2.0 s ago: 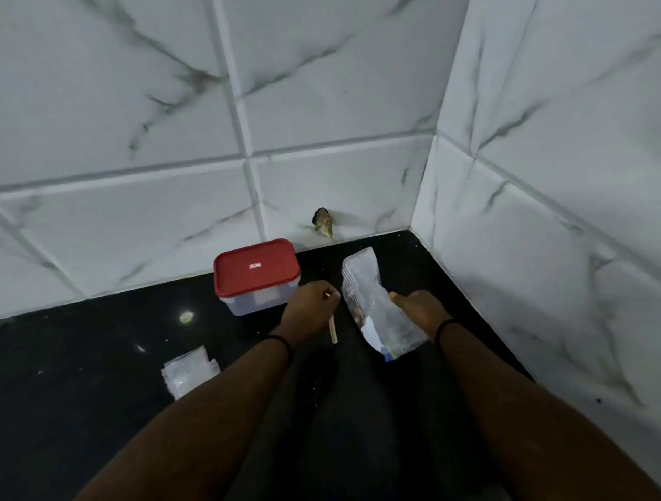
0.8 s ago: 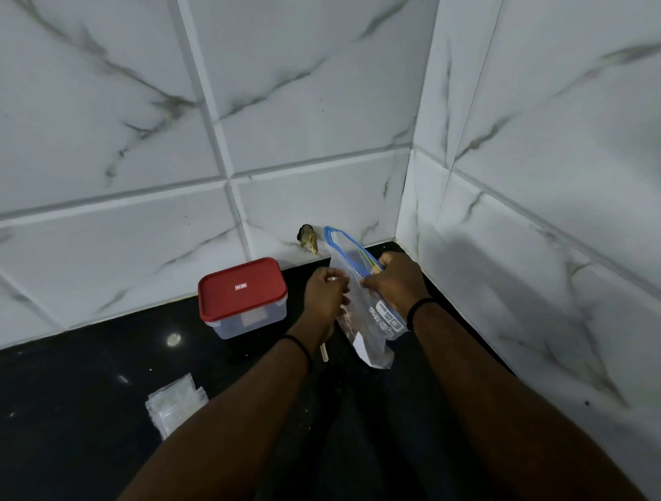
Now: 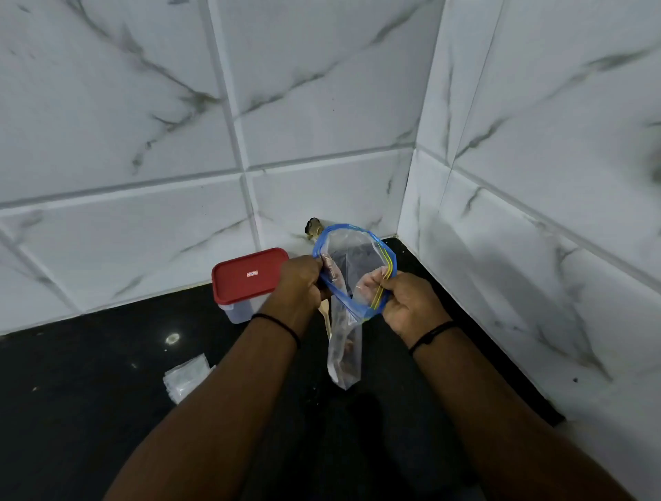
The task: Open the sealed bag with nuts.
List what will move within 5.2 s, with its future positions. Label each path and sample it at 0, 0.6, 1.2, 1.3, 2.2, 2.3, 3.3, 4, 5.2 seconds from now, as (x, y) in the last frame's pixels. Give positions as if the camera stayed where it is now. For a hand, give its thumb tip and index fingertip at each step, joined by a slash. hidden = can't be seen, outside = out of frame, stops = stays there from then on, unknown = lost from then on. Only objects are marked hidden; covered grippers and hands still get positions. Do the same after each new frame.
clear zip bag of nuts with blue seal: (349, 300) (339, 334) (336, 336) (337, 338) (328, 322) (328, 328) (333, 341) (324, 313) (317, 354)
left hand: (322, 263)/(328, 257) (300, 286)/(301, 279) (309, 277)/(298, 301) (314, 317)/(293, 349) (287, 308)/(290, 307) (278, 297)/(282, 292) (302, 316)/(275, 335) (272, 296)/(278, 288) (307, 277)/(295, 294)
right hand: (376, 280)/(375, 273) (393, 312)/(384, 323) (369, 267)/(376, 277) (369, 270)/(377, 280) (374, 283)/(369, 282) (377, 286)/(371, 283) (314, 294)/(331, 293) (368, 280)/(358, 276) (341, 313)/(348, 314)

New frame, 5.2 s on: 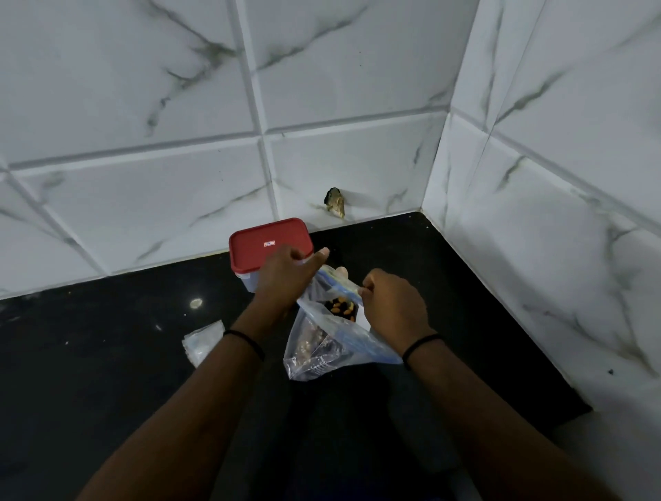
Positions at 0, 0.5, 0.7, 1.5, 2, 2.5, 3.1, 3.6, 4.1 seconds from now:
clear zip bag of nuts with blue seal: (333, 329) (343, 314) (340, 309) (340, 330) (337, 335) (345, 326) (350, 325) (340, 314) (343, 328)
left hand: (325, 249)/(312, 266) (321, 316)/(322, 317) (307, 312)/(311, 308) (288, 264)/(297, 281) (302, 267)/(276, 272) (321, 331)/(317, 345) (326, 291)/(325, 308) (302, 287)/(313, 284) (308, 272)/(306, 282)
right hand: (358, 288)/(366, 289) (370, 286)/(366, 295) (371, 285)/(362, 282) (388, 307)/(386, 318) (346, 305)/(352, 302) (361, 293)/(357, 297) (358, 295)/(365, 295) (349, 284)/(345, 295) (382, 290)/(383, 302)

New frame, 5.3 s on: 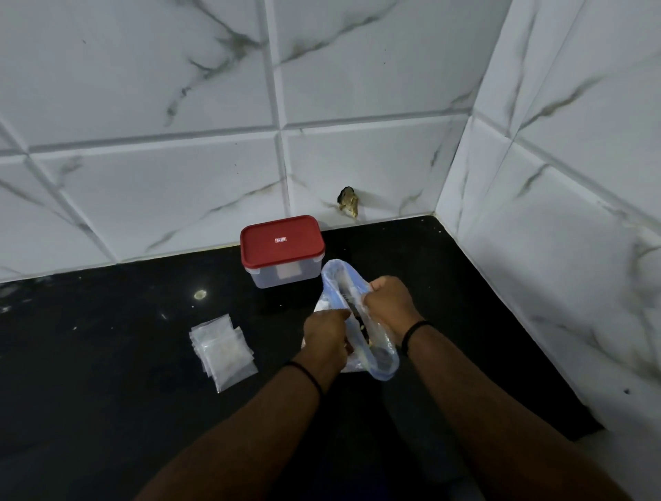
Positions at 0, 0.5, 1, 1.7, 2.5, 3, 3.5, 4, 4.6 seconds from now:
clear zip bag of nuts with blue seal: (357, 322) (357, 310) (356, 330) (357, 333) (356, 325) (356, 336) (356, 343) (355, 322) (345, 306)
left hand: (351, 316)/(345, 315) (302, 289)/(316, 290) (311, 288)/(319, 293) (325, 312)/(319, 327) (304, 289)/(316, 290) (325, 280)/(332, 291) (332, 264)/(317, 288) (335, 319)/(326, 323) (290, 295)/(297, 289)
right hand: (367, 297)/(362, 297) (400, 291)/(403, 292) (407, 314)/(408, 326) (371, 295)/(374, 299) (397, 287)/(386, 297) (405, 326)/(407, 341) (372, 300)/(375, 303) (372, 294)/(374, 298) (392, 305)/(385, 305)

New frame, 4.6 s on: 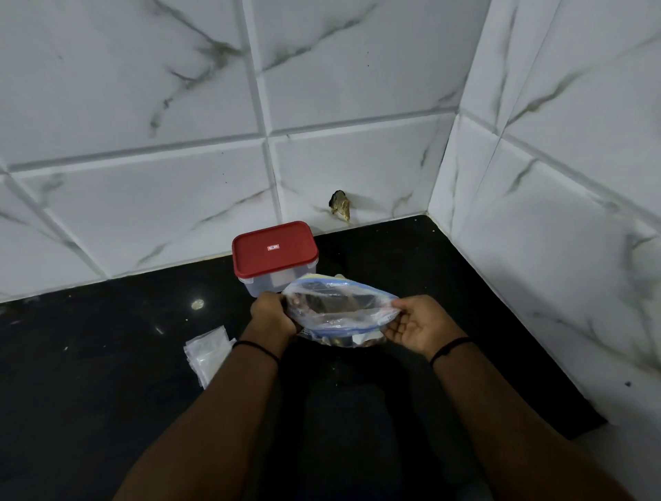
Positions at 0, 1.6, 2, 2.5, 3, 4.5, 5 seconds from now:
clear zip bag of nuts with blue seal: (341, 312) (345, 319) (350, 332) (350, 337) (340, 351) (342, 337) (345, 330)
left hand: (285, 304)/(291, 297) (335, 314)/(334, 316) unknown
right hand: (389, 308)/(381, 309) (361, 299)/(369, 294) (373, 288)/(370, 314) (379, 324)/(370, 340) (359, 306)/(372, 304) (375, 318)/(375, 322) (395, 320)/(387, 328)

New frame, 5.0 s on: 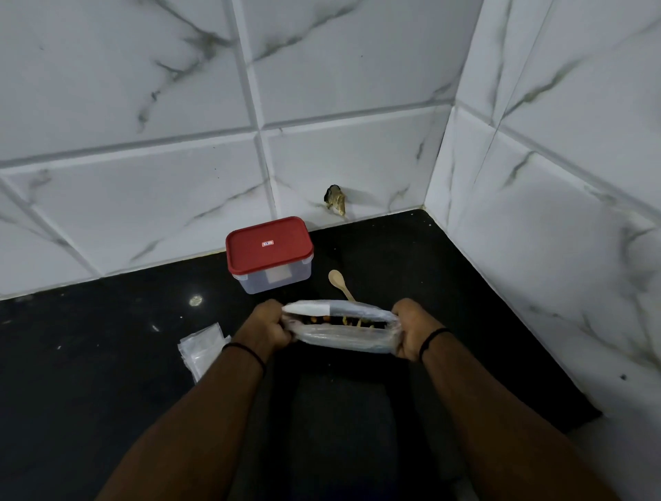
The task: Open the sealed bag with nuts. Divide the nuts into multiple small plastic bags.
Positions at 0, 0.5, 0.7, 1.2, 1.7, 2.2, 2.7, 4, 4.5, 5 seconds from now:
clear zip bag of nuts with blue seal: (341, 326) (352, 335) (355, 334) (361, 329) (376, 331) (365, 328) stops
small wooden spoon: (343, 288) (343, 288) (343, 288) (343, 288) (343, 288) (334, 280) (339, 233) (373, 309) stops
small clear plastic bag: (201, 349) (201, 349) (201, 349) (201, 349) (201, 349) (201, 349) (201, 349) (201, 349) (229, 370) (241, 355)
stack of small clear plastic bags: (203, 351) (203, 351) (203, 351) (203, 351) (203, 351) (203, 351) (203, 351) (203, 351) (203, 351) (239, 444)
left hand: (285, 311)/(295, 311) (320, 275)/(318, 287) (329, 263)/(328, 280) (342, 321)/(336, 328) (357, 321)/(342, 326) (298, 321)/(297, 329) (345, 316)/(336, 334) (210, 306)/(227, 314) (192, 357)/(201, 366) (222, 336)/(223, 340)
right hand: (390, 316)/(383, 324) (392, 342)/(399, 362) (396, 342)/(396, 351) (369, 303)/(375, 308) (384, 302)/(391, 302) (338, 274)/(349, 269) (340, 234)/(341, 233) (256, 337)/(265, 341) (249, 352)/(248, 355) (256, 336)/(251, 336)

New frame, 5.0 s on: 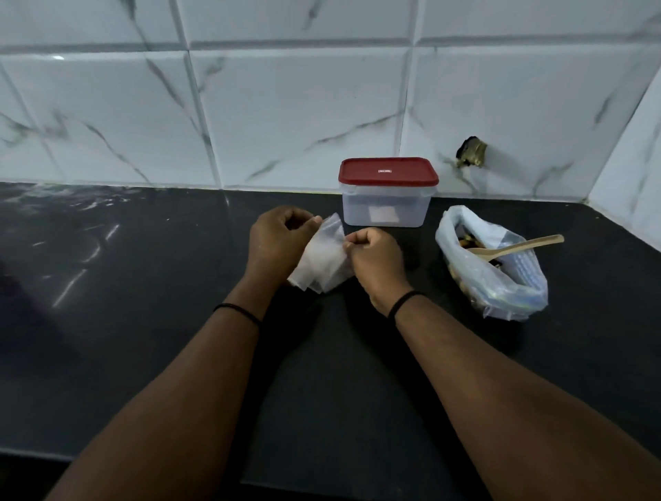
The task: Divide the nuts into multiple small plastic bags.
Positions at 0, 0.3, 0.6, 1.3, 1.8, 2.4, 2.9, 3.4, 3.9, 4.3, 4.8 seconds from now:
small wooden spoon: (514, 248) (514, 248) (514, 248) (514, 248) (514, 248) (514, 248) (514, 248) (514, 248) (514, 248) (506, 251) (497, 243)
small clear plastic bag: (327, 253) (338, 255) (356, 224) (382, 240) (382, 234) (367, 235) (383, 240) (377, 231) (390, 246) (449, 234) (442, 238)
stack of small clear plastic bags: (314, 269) (310, 270) (298, 265) stops
left hand: (315, 219)/(315, 223) (318, 233)/(317, 240) (339, 227)/(342, 231) (398, 276)/(380, 194) (349, 254)/(344, 210) (325, 230)/(328, 242) (389, 258)/(376, 216) (389, 248)/(379, 223) (415, 249)/(399, 218) (480, 249)/(448, 223) (463, 253)/(440, 232)
right hand: (348, 243)/(344, 240) (357, 239)/(353, 239) (368, 211)/(380, 219) (389, 244)/(392, 259) (410, 235)/(408, 248) (394, 246)/(402, 231) (392, 242)/(405, 224) (368, 245)/(373, 228) (391, 223)/(381, 221) (545, 209)/(554, 241) (507, 217)/(519, 228)

